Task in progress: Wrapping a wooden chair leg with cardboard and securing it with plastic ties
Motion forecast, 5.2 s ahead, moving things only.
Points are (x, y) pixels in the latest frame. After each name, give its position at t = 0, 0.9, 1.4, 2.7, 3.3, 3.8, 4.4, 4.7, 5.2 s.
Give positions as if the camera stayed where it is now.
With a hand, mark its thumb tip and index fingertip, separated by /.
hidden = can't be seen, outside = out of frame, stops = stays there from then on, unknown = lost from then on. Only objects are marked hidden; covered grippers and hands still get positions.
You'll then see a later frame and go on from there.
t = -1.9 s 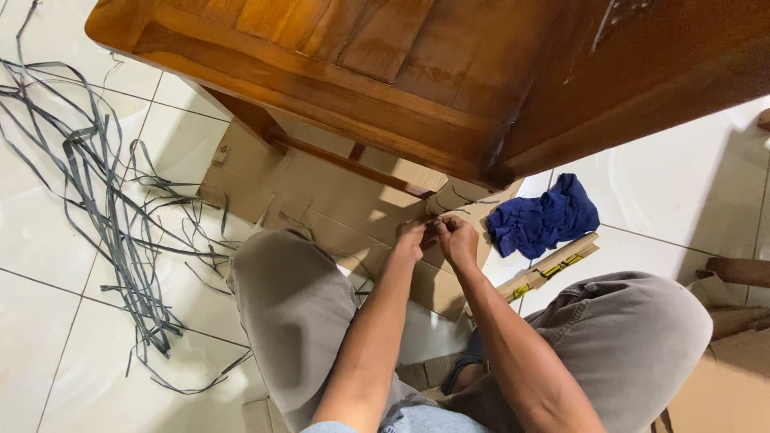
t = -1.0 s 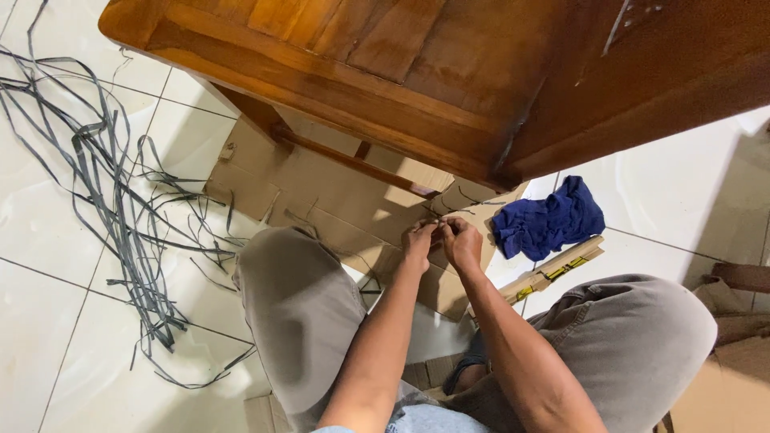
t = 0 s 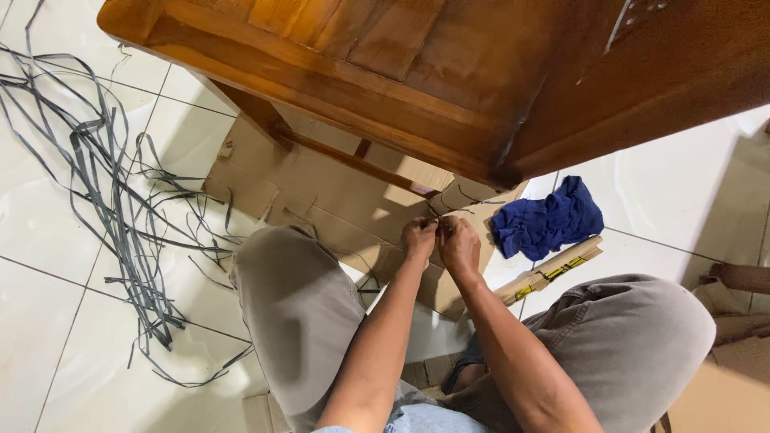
wooden chair: (431, 66) (431, 66) (431, 66) (431, 66) (431, 66) (411, 55) (422, 44) (445, 51) (443, 64)
black plastic tie: (437, 218) (438, 218) (438, 216) (439, 207) (502, 176) stops
left hand: (434, 220)/(434, 223) (432, 221)/(433, 220) (423, 210)/(426, 209) (394, 184)/(397, 185) (198, 89)/(191, 97) (157, 71)/(142, 39) (201, 80)/(229, 64) (238, 109)/(246, 87) (256, 166)/(274, 166)
right hand: (441, 229)/(441, 223) (440, 225)/(443, 223) (444, 223)/(446, 222) (497, 192)/(492, 194) (516, 158)/(554, 112) (508, 144)/(542, 143) (614, 80)/(631, 48) (651, 68)/(655, 43) (656, 92)/(644, 65)

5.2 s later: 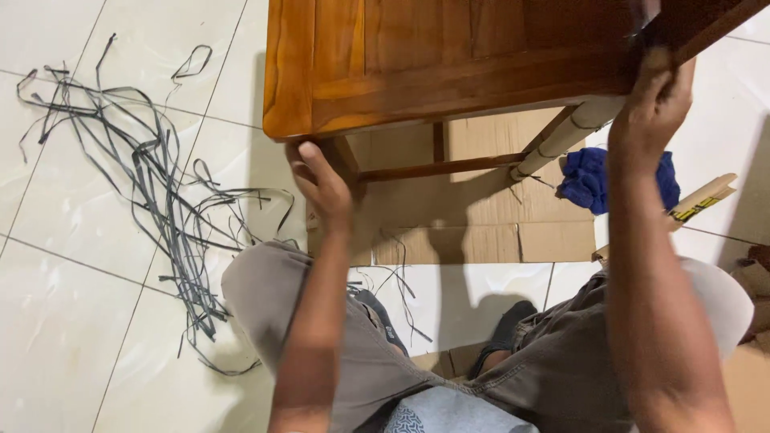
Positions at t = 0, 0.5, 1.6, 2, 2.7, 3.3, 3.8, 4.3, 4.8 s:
wooden chair: (463, 58) (445, 55) stops
folded cardboard strip with yellow tape: (688, 208) (688, 208) (688, 208) (688, 208) (688, 208) (684, 214) (688, 214) (636, 225) (475, 236)
bunch of plastic tie scraps: (387, 271) (382, 244) (269, 318) (261, 297) hidden hidden hidden hidden hidden
left hand: (306, 151)/(317, 154) (402, 244)/(383, 237) (288, 299)/(284, 308) (294, 265)/(276, 276) (473, 238)/(471, 238) (498, 266)/(497, 264) (499, 265)/(499, 263) (496, 262)/(497, 261) (484, 233)/(485, 242)
right hand: (651, 63)/(639, 44) (493, 198)/(487, 207) (398, 228)/(401, 230) (404, 231)/(407, 230) (509, 266)/(510, 262) (604, 245)/(608, 241) (645, 248)/(632, 248) (590, 240)/(589, 246) (462, 311)/(460, 304)

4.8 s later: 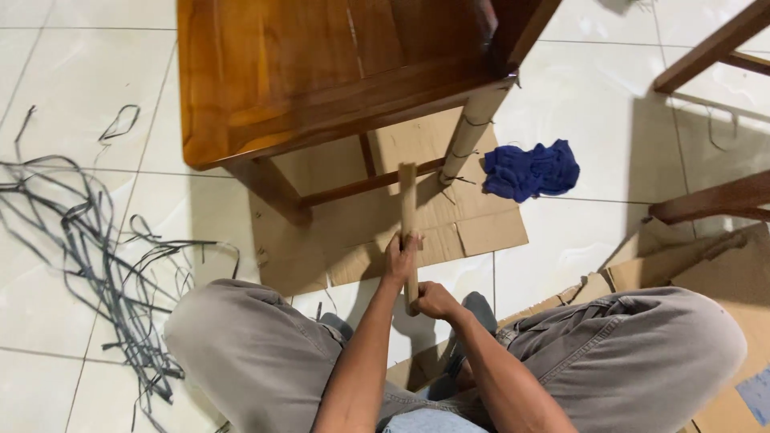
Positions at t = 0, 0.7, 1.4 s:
folded cardboard strip with yellow tape: (409, 235) (335, 257) (377, 201)
left hand: (415, 230)/(419, 239) (346, 260)/(349, 266) (347, 212)/(342, 187)
right hand: (411, 311)/(410, 306) (364, 292)/(369, 275) (400, 209)/(390, 193)

